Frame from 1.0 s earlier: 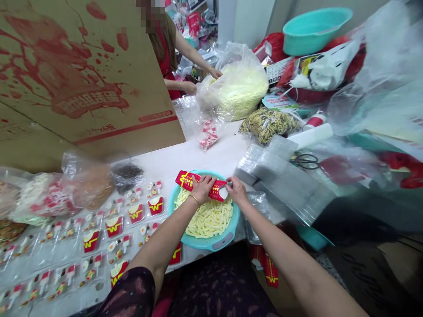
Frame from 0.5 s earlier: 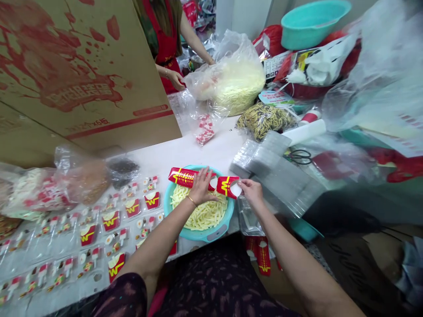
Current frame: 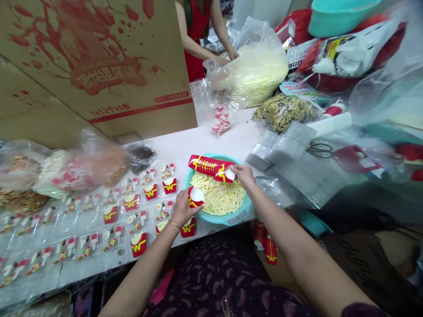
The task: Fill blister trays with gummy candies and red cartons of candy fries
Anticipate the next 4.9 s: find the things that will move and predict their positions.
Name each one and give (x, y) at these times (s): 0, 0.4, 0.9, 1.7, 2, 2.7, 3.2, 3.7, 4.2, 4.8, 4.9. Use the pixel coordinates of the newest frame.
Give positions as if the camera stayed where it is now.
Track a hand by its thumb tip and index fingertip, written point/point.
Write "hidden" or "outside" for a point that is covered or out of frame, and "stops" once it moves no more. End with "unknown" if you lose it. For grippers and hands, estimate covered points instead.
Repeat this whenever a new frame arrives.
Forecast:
red fry carton with yellow W: (196, 196) (183, 214) (193, 210) (201, 201) (201, 202) (201, 201) (200, 200) (201, 201) (206, 203) (199, 207) (192, 211)
left hand: (201, 206)/(192, 187) (191, 222)/(180, 202) (201, 218)/(191, 197) (208, 207)/(200, 190) (206, 209)/(201, 194) (206, 207)/(200, 191) (208, 204)/(201, 192) (212, 209)/(204, 194) (211, 202)/(203, 193) (209, 206)/(201, 197) (203, 207)/(195, 199)
right hand: (232, 167)/(230, 169) (222, 211)/(220, 201) (220, 196)/(222, 198) (207, 200)/(204, 202) (210, 200)/(206, 203) (213, 195)/(213, 194) (205, 199)/(202, 199) (203, 198)/(205, 200) (213, 193)/(208, 191) (200, 198)/(197, 198) (195, 201)/(193, 202)

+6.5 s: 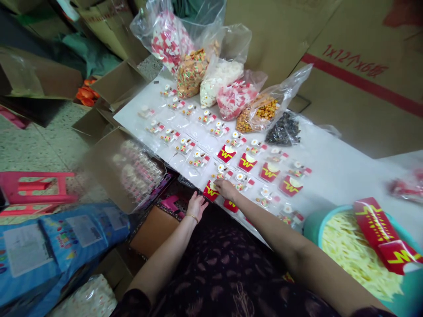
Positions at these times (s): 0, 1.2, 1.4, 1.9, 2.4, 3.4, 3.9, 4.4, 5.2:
red fry carton with yellow W: hidden (398, 280) (376, 277) (360, 260) (342, 250) (358, 258) (360, 262) (351, 254) (359, 260)
left hand: (203, 195)/(197, 189) (386, 285)/(421, 275) (370, 290)/(388, 267) (359, 276)/(367, 247) (341, 264)/(349, 237) (351, 268)/(369, 251) (355, 271)/(367, 249) (347, 264)/(359, 244) (352, 270)/(368, 252)
right hand: (216, 186)/(211, 187) (400, 285)/(395, 289) (397, 297)/(392, 292) (380, 285)/(372, 273) (344, 267)/(359, 251) (367, 269)/(364, 258) (373, 275)/(367, 262) (356, 274)/(352, 260) (367, 266)/(363, 258)

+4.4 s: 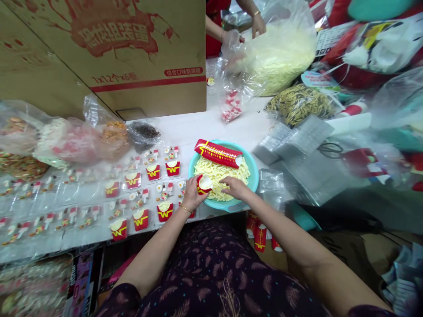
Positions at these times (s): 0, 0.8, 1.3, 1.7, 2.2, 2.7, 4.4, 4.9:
red fry carton with yellow W: (204, 185) (208, 185) (208, 188) (197, 184) (204, 184) (203, 184) (69, 245) (69, 244)
left hand: (208, 192)/(202, 176) (213, 192)/(207, 175) (214, 193)/(208, 178) (201, 191)/(193, 176) (208, 192)/(203, 175) (210, 190)/(202, 175) (86, 251)/(85, 247) unknown
right hand: (221, 191)/(217, 184) (211, 184)/(208, 181) (210, 187)/(206, 188) (214, 190)/(213, 189) (214, 182)/(214, 179) (209, 183)/(205, 178) (84, 236)/(90, 235) (92, 234)/(91, 235)

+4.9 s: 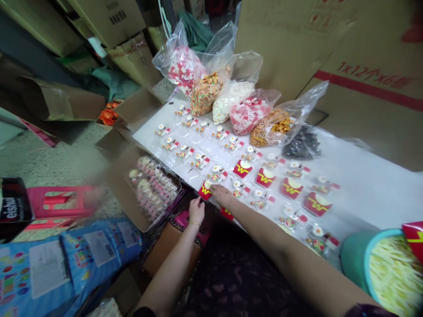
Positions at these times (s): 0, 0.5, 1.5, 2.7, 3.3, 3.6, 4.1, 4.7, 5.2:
red fry carton with yellow W: (206, 190) (208, 189) (206, 190) (213, 193) (232, 204) stops
red fry carton with yellow W: hidden hidden hidden hidden hidden outside outside (367, 270) (422, 299)
right hand: (214, 194)/(209, 191) (213, 191)/(212, 193) (210, 195)/(208, 188) (317, 227)/(307, 220) outside outside outside (413, 284)/(402, 271) outside

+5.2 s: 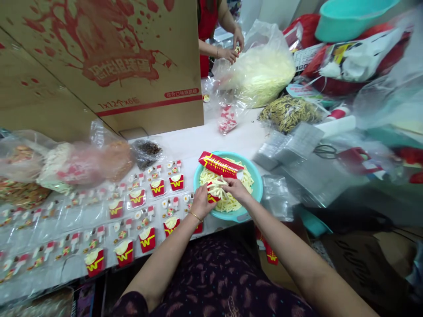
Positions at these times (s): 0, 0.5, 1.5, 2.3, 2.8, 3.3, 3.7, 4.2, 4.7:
red fry carton with yellow W: (213, 194) (211, 192) (213, 192) (207, 194) (209, 193) (207, 191) (203, 193) (207, 193) (211, 200)
right hand: (221, 186)/(218, 180) (218, 192)/(214, 189) (214, 195)/(214, 199) (222, 192)/(220, 188) (216, 194)/(208, 194) (222, 189)/(218, 186) (223, 195)/(221, 196) (212, 190)/(208, 189) (216, 195)/(210, 196)

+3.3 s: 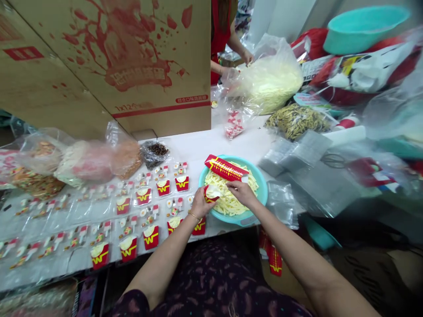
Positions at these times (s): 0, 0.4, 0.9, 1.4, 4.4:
red fry carton with yellow W: (211, 194) (208, 196) (212, 196) (215, 202) (171, 225)
left hand: (216, 203)/(209, 187) (213, 203)/(205, 188) (216, 203)/(210, 188) (216, 199)/(214, 192) (179, 216)/(175, 214)
right hand: (226, 192)/(222, 189) (227, 198)/(225, 200) (216, 193)/(212, 191) (220, 197)/(214, 199) (214, 199)/(213, 194)

